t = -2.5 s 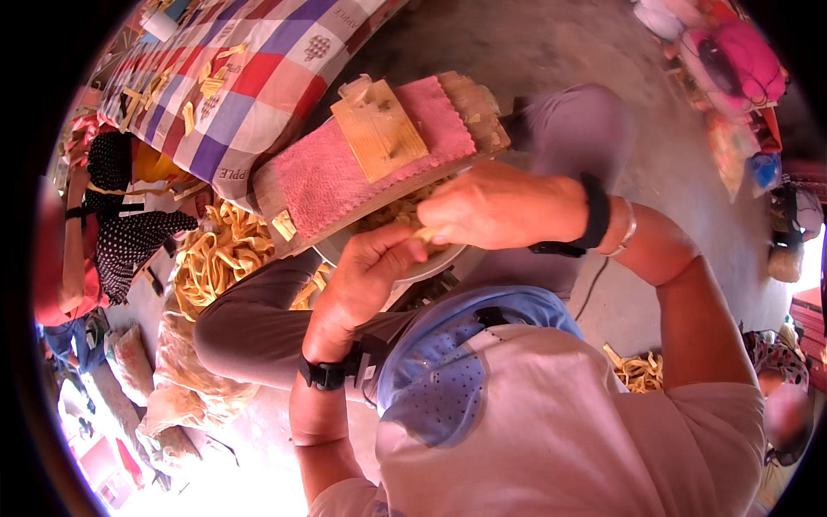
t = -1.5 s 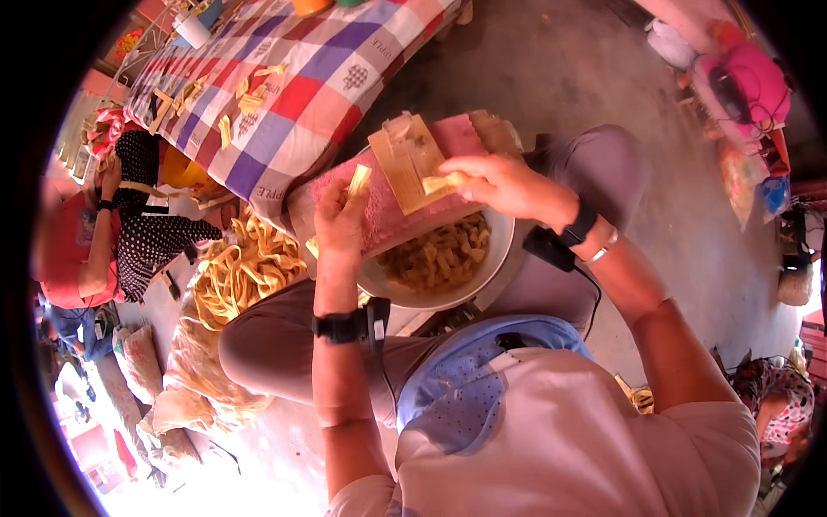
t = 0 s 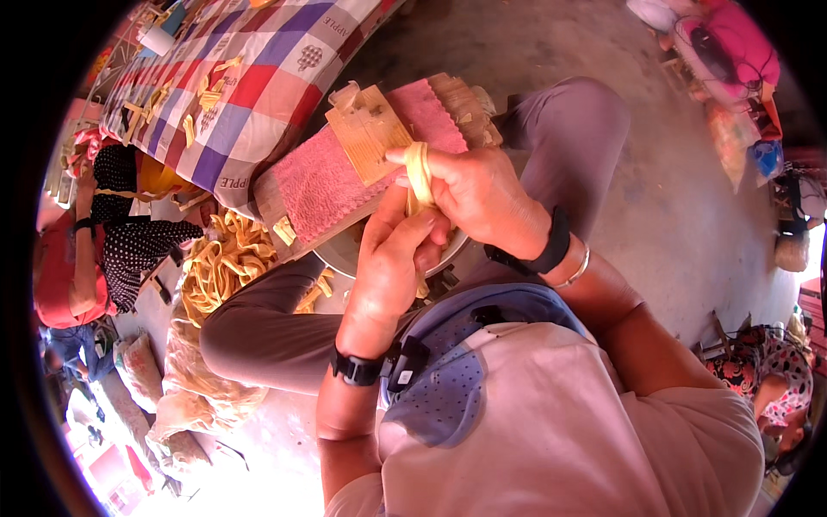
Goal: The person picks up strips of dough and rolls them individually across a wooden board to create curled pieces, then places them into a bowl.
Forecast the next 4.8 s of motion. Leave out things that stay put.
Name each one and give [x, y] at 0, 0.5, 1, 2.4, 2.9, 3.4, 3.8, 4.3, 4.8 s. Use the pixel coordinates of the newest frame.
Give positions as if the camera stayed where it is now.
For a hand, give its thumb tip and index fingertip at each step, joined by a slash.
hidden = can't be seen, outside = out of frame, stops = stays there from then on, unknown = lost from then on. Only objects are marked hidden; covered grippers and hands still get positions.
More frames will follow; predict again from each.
long yellow dough strip: [417, 174] [430, 203] [433, 191] [367, 140] [350, 170] [350, 217] [375, 231] [433, 253] [417, 157]
left hand: [428, 200]/[440, 188] [408, 220]/[411, 195] [424, 202]/[422, 186] [348, 152]/[349, 147] [354, 182]/[359, 177] [366, 222]/[367, 225] [379, 236]/[383, 235] [422, 259]/[427, 273] [421, 187]/[434, 174]
right hand: [428, 179]/[397, 157] [422, 208]/[415, 202] [431, 207]/[420, 202] [393, 121]/[395, 120] [411, 194]/[403, 191] [431, 203]/[430, 190] [415, 229]/[419, 229] [421, 232]/[441, 233] [421, 152]/[401, 124]

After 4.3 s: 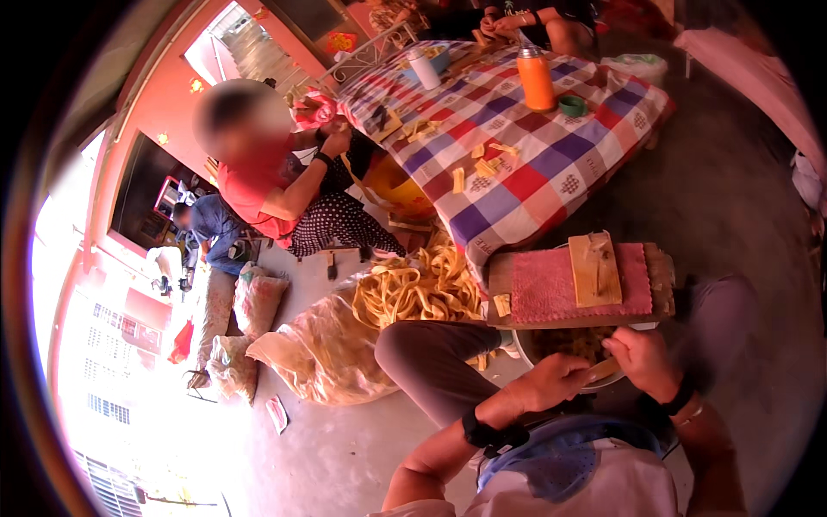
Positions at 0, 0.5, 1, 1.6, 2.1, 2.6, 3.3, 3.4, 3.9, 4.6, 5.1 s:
long yellow dough strip: [602, 370] [628, 301] [616, 329] [618, 322] [606, 338] [595, 277] [559, 287] [580, 310] [594, 353] [607, 337] [611, 323]
small knotted dough piece: hidden hidden hidden hidden hidden [620, 273] [620, 295] [594, 328] hidden hidden hidden
left hand: [594, 370]/[590, 382] [623, 321]/[631, 317] [600, 332]/[607, 317] [615, 335]/[617, 344] [586, 347]/[581, 346] [571, 286]/[571, 284] [550, 293]/[544, 298] [564, 313]/[560, 317] [589, 317]/[591, 333] [594, 344]/[607, 320] [605, 321]/[605, 324]
right hand: [603, 352]/[613, 358] [631, 298]/[628, 275] [610, 327]/[601, 325] [629, 321]/[627, 316] [623, 348]/[628, 341] [633, 279]/[642, 284] [637, 308]/[640, 305] [622, 326]/[618, 303] [588, 348]/[573, 354] [605, 332]/[595, 337] [617, 329]/[616, 325]

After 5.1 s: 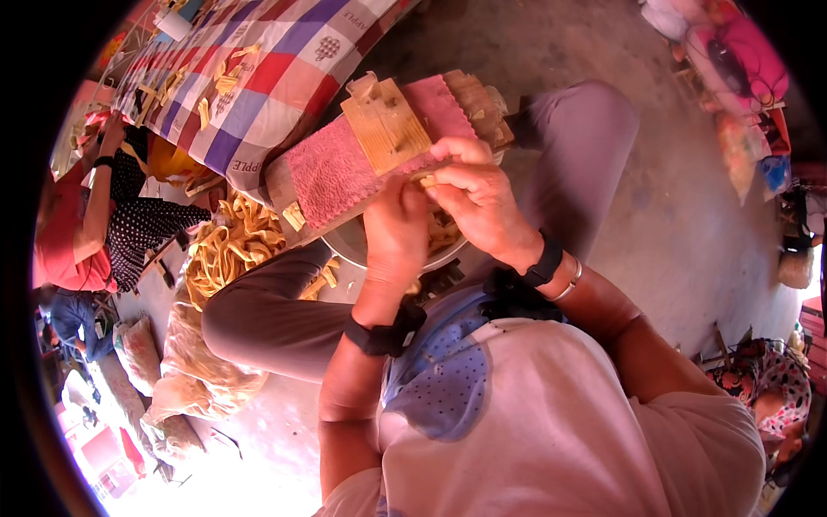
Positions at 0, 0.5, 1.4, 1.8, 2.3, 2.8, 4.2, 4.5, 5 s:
long yellow dough strip: [426, 182] [422, 203] [417, 182] [418, 189] [377, 132] [345, 146] [419, 189] [436, 191] [422, 175]
left hand: [418, 183]/[423, 186] [410, 229]/[404, 230] [393, 195]/[394, 218] [400, 196]/[400, 219] [356, 146]/[361, 154] [356, 158]/[361, 165] [432, 213]/[441, 195] [412, 205]/[417, 185] [419, 184]/[424, 186]
right hand: [437, 187]/[434, 183] [449, 206]/[421, 170] [447, 180]/[445, 179] [438, 188]/[436, 179] [408, 117]/[407, 110] [430, 165]/[415, 155] [427, 188]/[408, 165] [430, 195]/[419, 189] [440, 184]/[432, 179]

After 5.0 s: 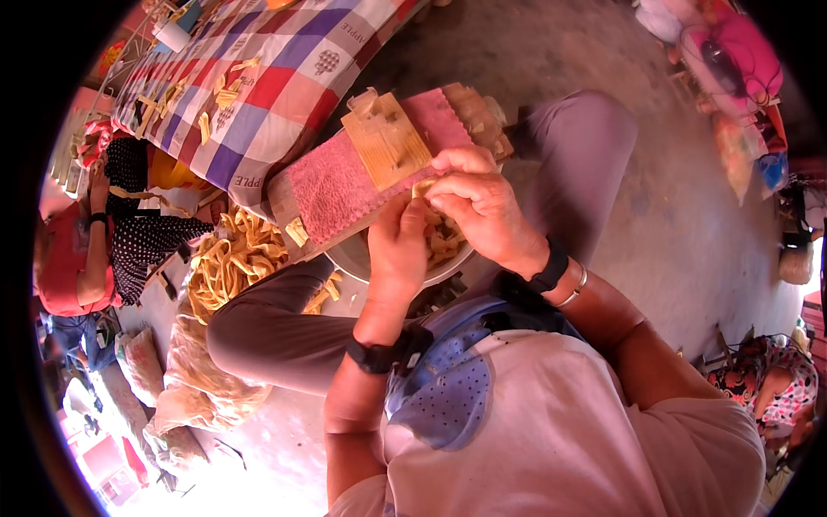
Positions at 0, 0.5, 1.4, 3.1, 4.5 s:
long yellow dough strip: [423, 190] [426, 211] [343, 205] [416, 235] [409, 244]
left hand: [420, 199]/[425, 201] [406, 241]/[402, 239] [348, 208]/[360, 203] [407, 244]/[407, 227] [409, 248]/[402, 257]
right hand: [441, 199]/[433, 194] [449, 203]/[425, 166] [408, 273]/[368, 272] [411, 213]/[404, 226] [425, 245]/[408, 245]

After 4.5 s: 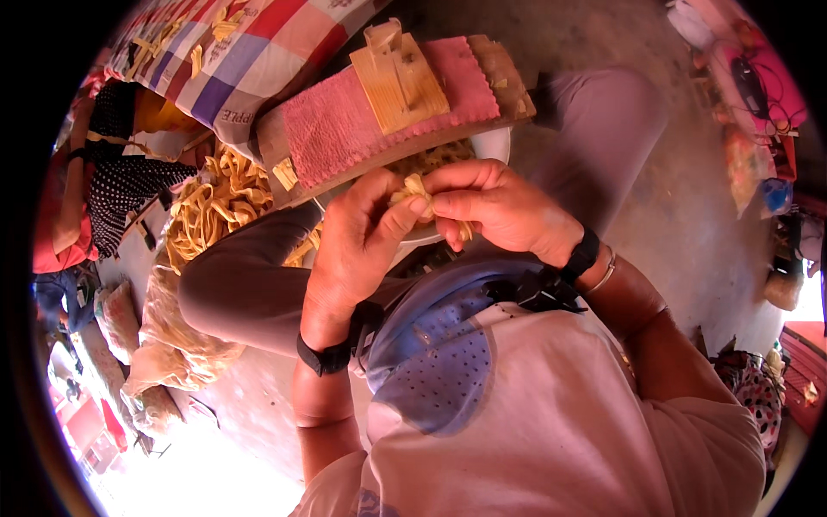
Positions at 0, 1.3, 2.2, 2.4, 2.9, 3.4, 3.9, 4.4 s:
long yellow dough strip: [416, 194] [397, 79] [400, 81] [331, 109] hidden hidden hidden hidden
long yellow dough strip: hidden hidden hidden hidden hidden hidden [228, 214] [243, 379]
left hand: [417, 199]/[407, 208] [373, 94]/[376, 84] [382, 91]/[379, 92] [332, 103]/[333, 106] [392, 208]/[390, 173] [256, 194]/[247, 189] [224, 196]/[232, 194] [165, 494]/[186, 496]
right hand: [435, 197]/[414, 196] [422, 71]/[417, 67] [423, 69]/[427, 68] [444, 78]/[447, 77] [465, 184]/[456, 169] [475, 204]/[472, 195] [487, 203]/[482, 195] [323, 342]/[253, 322]

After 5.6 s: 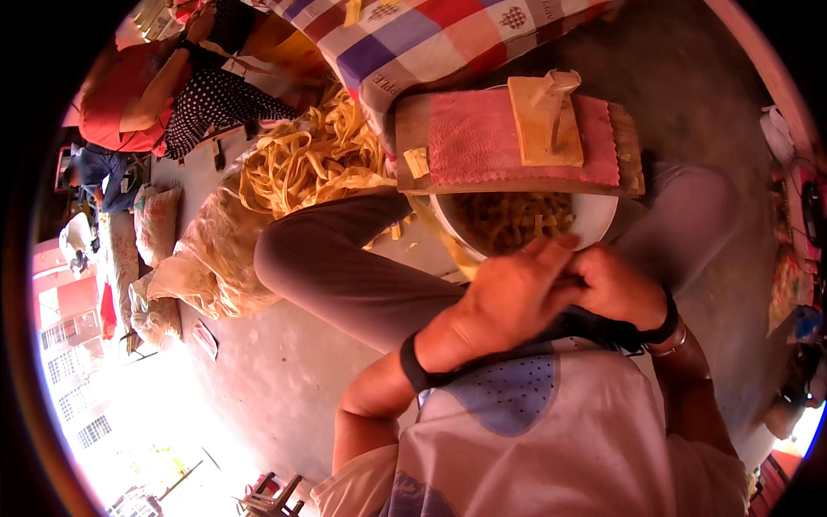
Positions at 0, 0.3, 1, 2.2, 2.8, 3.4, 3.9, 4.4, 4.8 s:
long yellow dough strip: [455, 252] [550, 238] [595, 180] [564, 223] [558, 225] [549, 130] [502, 127] [544, 247] [578, 180]
left hand: [565, 290]/[575, 245] [523, 255]/[525, 241] [576, 180]/[586, 193] [546, 246]/[554, 260] [536, 235]/[523, 238] [523, 129]/[525, 137] [490, 129]/[489, 128] [556, 175]/[553, 192] [574, 206]/[578, 205]
right hand: [557, 286]/[553, 267] [595, 248]/[601, 246] [589, 176]/[581, 157] [573, 208]/[581, 186] [567, 227]/[562, 209] [582, 135]/[574, 137] [575, 164]/[571, 153] [552, 244]/[537, 240] [587, 185]/[581, 155]

